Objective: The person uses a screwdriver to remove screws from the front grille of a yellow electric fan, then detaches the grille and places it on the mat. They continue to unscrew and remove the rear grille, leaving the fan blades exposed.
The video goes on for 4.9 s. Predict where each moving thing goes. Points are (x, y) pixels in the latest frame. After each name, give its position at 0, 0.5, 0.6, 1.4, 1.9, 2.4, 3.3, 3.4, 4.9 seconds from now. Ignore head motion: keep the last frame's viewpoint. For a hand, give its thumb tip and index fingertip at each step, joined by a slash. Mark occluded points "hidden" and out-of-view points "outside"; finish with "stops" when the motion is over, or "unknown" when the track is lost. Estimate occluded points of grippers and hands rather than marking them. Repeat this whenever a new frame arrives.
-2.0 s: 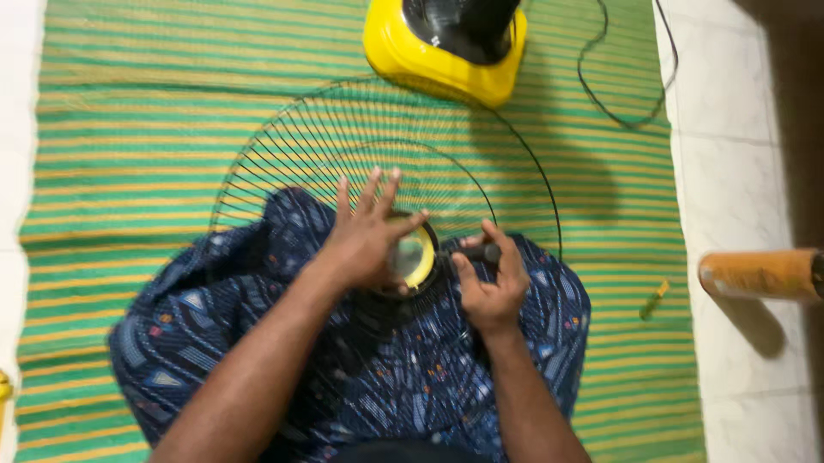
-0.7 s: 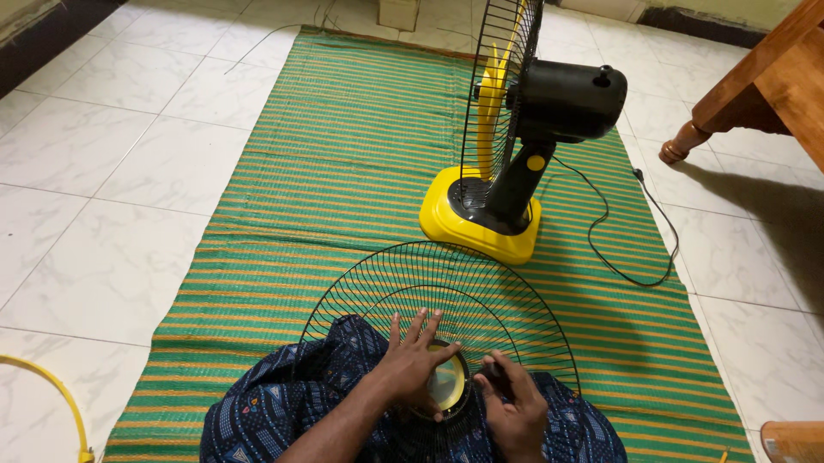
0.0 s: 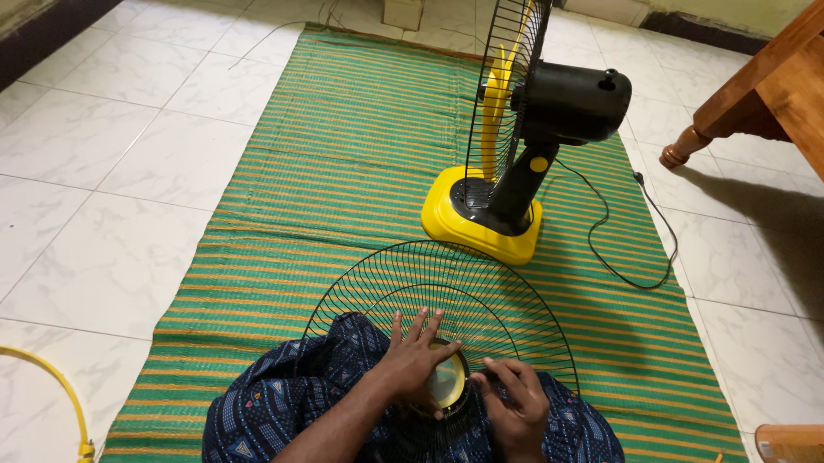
black-handled screwdriver: (494, 378) (493, 375) (491, 373) (488, 369) (497, 369) (476, 386) (452, 401) stops
left hand: (435, 424)/(460, 341) (437, 424)/(461, 341) (437, 424)/(461, 341) (436, 422)/(460, 343) (433, 419)/(460, 339) (412, 396)/(445, 338) (412, 386)/(447, 336) (410, 389)/(446, 339) (409, 378)/(445, 340)
right hand: (475, 380)/(486, 359) (481, 377)/(486, 353) (478, 381)/(488, 357) (488, 374)/(496, 355) (511, 376)/(523, 353) (476, 392)/(494, 369) (449, 413)/(474, 392) (449, 413)/(471, 392) (437, 414)/(467, 381)

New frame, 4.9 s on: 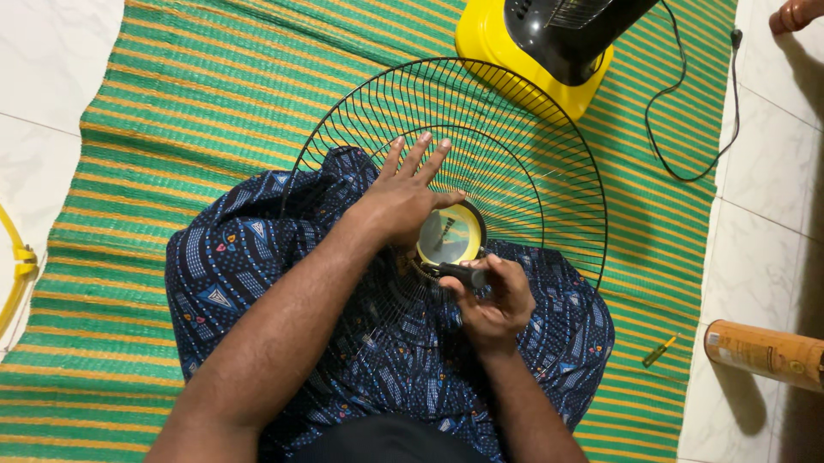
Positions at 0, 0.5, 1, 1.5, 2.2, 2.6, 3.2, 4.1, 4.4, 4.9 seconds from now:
black wire fan grille with yellow hub: (448, 237) (445, 236) (446, 236) (448, 235) (466, 242) (454, 234) (449, 233) (440, 241) (449, 237) (450, 236)
black-handled screwdriver: (458, 273) (452, 270) (448, 274) (451, 270) (556, 247) (559, 248) (541, 243) (543, 243) (542, 245) (527, 245)
left hand: (410, 234)/(463, 198) (403, 249)/(461, 198) (408, 236)/(462, 197) (417, 244)/(464, 198) (482, 250)/(506, 230) (490, 253)/(494, 251) (486, 243)/(487, 241) (473, 236)/(489, 230) (477, 197)/(491, 189) (480, 173)/(492, 176)
right hand: (443, 283)/(490, 256) (454, 278)/(469, 259) (435, 286)/(458, 272) (460, 279)/(457, 255) (566, 245)/(590, 232) (572, 244)/(597, 231) (547, 239)/(573, 225) (547, 245)/(582, 225) (544, 252)/(582, 235) (523, 252)/(556, 235)

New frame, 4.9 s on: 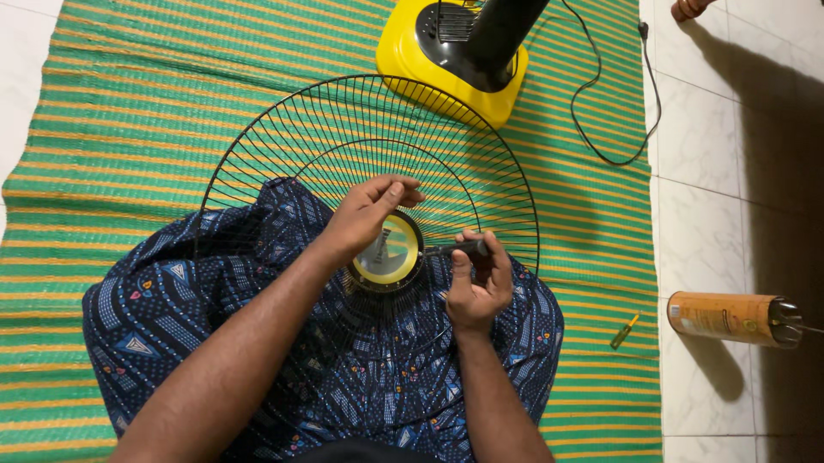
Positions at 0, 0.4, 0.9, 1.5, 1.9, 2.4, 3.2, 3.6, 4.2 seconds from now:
left hand: (402, 184)/(418, 185) (403, 185)/(418, 185) (414, 199)/(425, 189) (473, 230)/(500, 201) (476, 239)/(507, 221) (460, 229)/(472, 217) (362, 139)/(383, 140) stops
right hand: (457, 255)/(485, 234) (452, 255)/(477, 235) (453, 254)/(475, 232) (450, 248)/(470, 224) (455, 255)/(470, 231) (460, 251)/(486, 228) (473, 265)/(508, 248) (473, 269)/(508, 252) (469, 270)/(500, 254)

